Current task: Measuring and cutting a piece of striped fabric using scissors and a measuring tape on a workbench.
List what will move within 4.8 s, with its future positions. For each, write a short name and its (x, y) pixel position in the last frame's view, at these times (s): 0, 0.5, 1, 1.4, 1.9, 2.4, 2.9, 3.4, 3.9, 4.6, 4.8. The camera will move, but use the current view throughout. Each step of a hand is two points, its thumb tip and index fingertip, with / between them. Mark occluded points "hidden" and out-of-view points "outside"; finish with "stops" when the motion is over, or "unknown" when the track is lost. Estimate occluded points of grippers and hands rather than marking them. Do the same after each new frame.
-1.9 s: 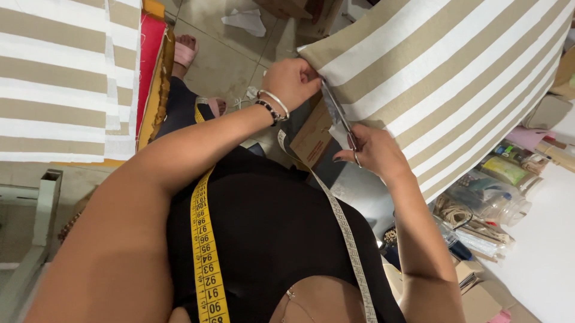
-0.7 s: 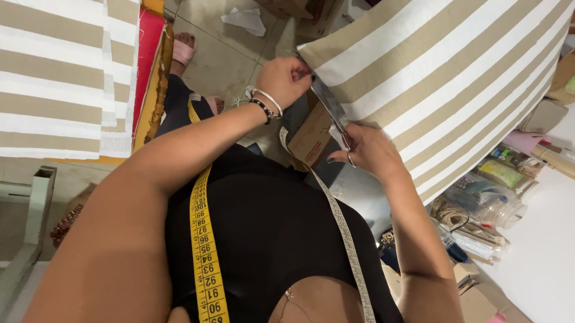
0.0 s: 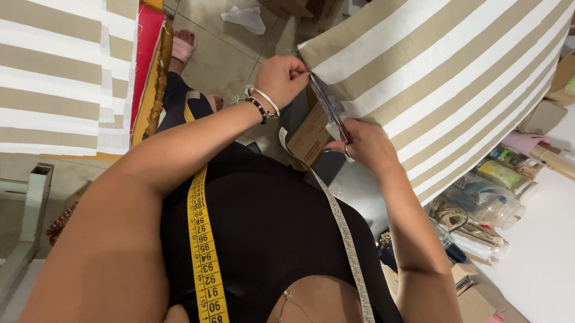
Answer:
metal scissors: (332, 113) (331, 111) (334, 109) (349, 113) (371, 103) (333, 122) (323, 105) (323, 104) (322, 102) (328, 123) (423, 69)
large beige and white striped fabric: (447, 79) (447, 79) (448, 80) (447, 92) (461, 97) (453, 95) (452, 80) (453, 78) (452, 79) (452, 83) (454, 73)
left hand: (306, 74)/(306, 80) (305, 73)/(306, 78) (302, 70)/(303, 71) (300, 67)/(298, 69) (311, 66)/(307, 38) (302, 72)/(298, 68) (302, 72)/(303, 66) (300, 71)/(305, 68) (299, 73)/(303, 70) (301, 74)/(302, 70) (302, 56)/(305, 28)
right hand: (326, 148)/(352, 141) (324, 143)/(346, 136) (327, 151)/(345, 136) (332, 133)/(374, 91) (344, 125)/(378, 92) (323, 155)/(344, 146) (315, 138)/(338, 133) (313, 135)/(338, 129) (313, 134)/(337, 128) (325, 155)/(343, 145) (384, 98)/(398, 84)

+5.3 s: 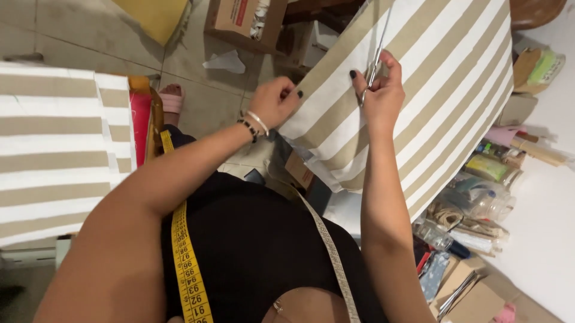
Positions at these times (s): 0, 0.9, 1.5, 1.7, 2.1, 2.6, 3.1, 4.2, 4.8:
metal scissors: (376, 58) (380, 55) (375, 72) (370, 67) (373, 66) (372, 68) (334, 163) (338, 224) (289, 167)
large beige and white striped fabric: (413, 94) (426, 86) (428, 95) (427, 93) (432, 92) (428, 99) (394, 130) (401, 149) (403, 140)
left hand: (298, 94)/(294, 100) (346, 109)/(340, 92) (320, 106)/(320, 111) (334, 108)/(330, 109) (338, 112)/(336, 118) (317, 114)/(333, 104) (279, 162)/(278, 165) (296, 155)/(291, 145) (291, 153)/(287, 152)
right hand: (355, 73)/(379, 56) (361, 79)/(375, 85) (358, 91)/(358, 86) (356, 89)/(357, 78) (362, 91)/(357, 74) (359, 89)/(358, 72) (320, 188)/(328, 175) (322, 233)/(331, 222) (303, 161)/(302, 164)

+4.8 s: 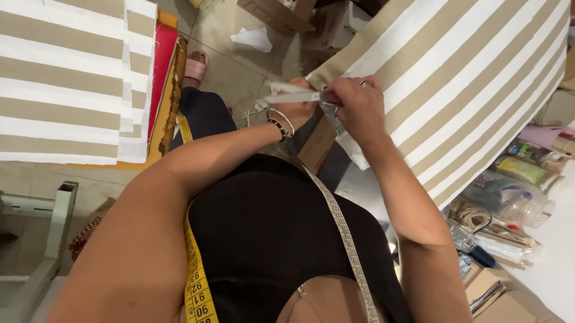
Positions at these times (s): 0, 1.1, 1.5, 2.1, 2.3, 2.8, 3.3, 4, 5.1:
metal scissors: (314, 97) (379, 85) (392, 104) (386, 136) (336, 173) (310, 137) (293, 175) (313, 135) (318, 132)
large beige and white striped fabric: (449, 83) (454, 87) (457, 99) (435, 125) (423, 136) (389, 130) (389, 128) (403, 134) (410, 128)
left hand: (317, 93)/(312, 94) (307, 88)/(314, 73) (314, 92)/(314, 107) (323, 102)/(315, 101) (329, 107)/(316, 107) (328, 112)/(309, 106) (327, 109)/(308, 106) (329, 113)/(310, 115) (334, 112)/(311, 111)
right hand: (332, 92)/(331, 94) (349, 97)/(368, 96) (362, 113)/(381, 113) (357, 149)/(374, 142) (317, 192)/(328, 183) (280, 154)/(285, 152) (279, 175)/(287, 174) (283, 153)/(282, 147) (292, 138)/(289, 147)

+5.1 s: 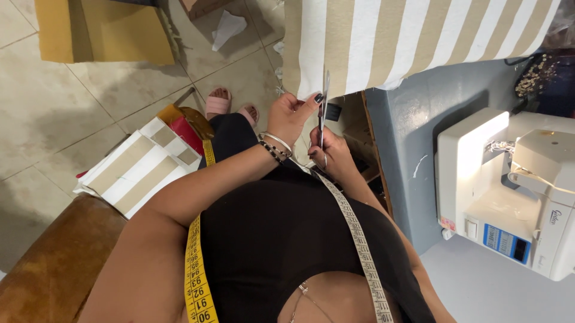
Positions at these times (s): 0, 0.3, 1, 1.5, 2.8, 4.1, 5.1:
metal scissors: (323, 117) (322, 116) (322, 119) (326, 121) (326, 105) (331, 70) (334, 31)
large beige and white striped fabric: (404, 38) (405, 35) (409, 31) (413, 28) (417, 16) outside outside
left hand: (319, 96)/(302, 110) (318, 96)/(301, 110) (315, 98)/(302, 110) (315, 83)/(315, 87) (314, 96)/(307, 103) stops
right hand: (305, 148)/(312, 146) (305, 150)/(312, 149) (305, 150)/(314, 153) (309, 153)/(317, 157) (309, 138)/(316, 143) (318, 102)/(322, 111) (320, 63)/(325, 83)

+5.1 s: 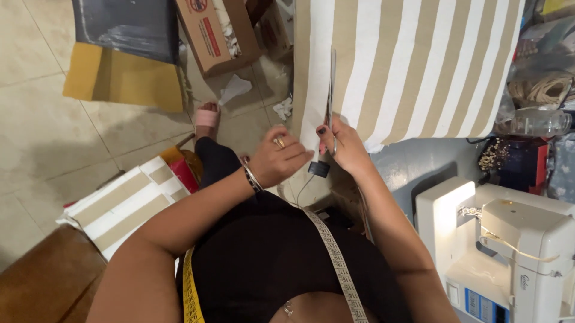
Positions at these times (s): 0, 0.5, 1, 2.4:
metal scissors: (331, 100) (328, 101) (331, 84) (336, 31)
large beige and white striped fabric: (404, 70) (397, 43) (392, 24) (401, 8)
right hand: (318, 124)/(321, 140) (317, 124)/(320, 139) (319, 107)/(322, 125) (323, 55)/(324, 74)

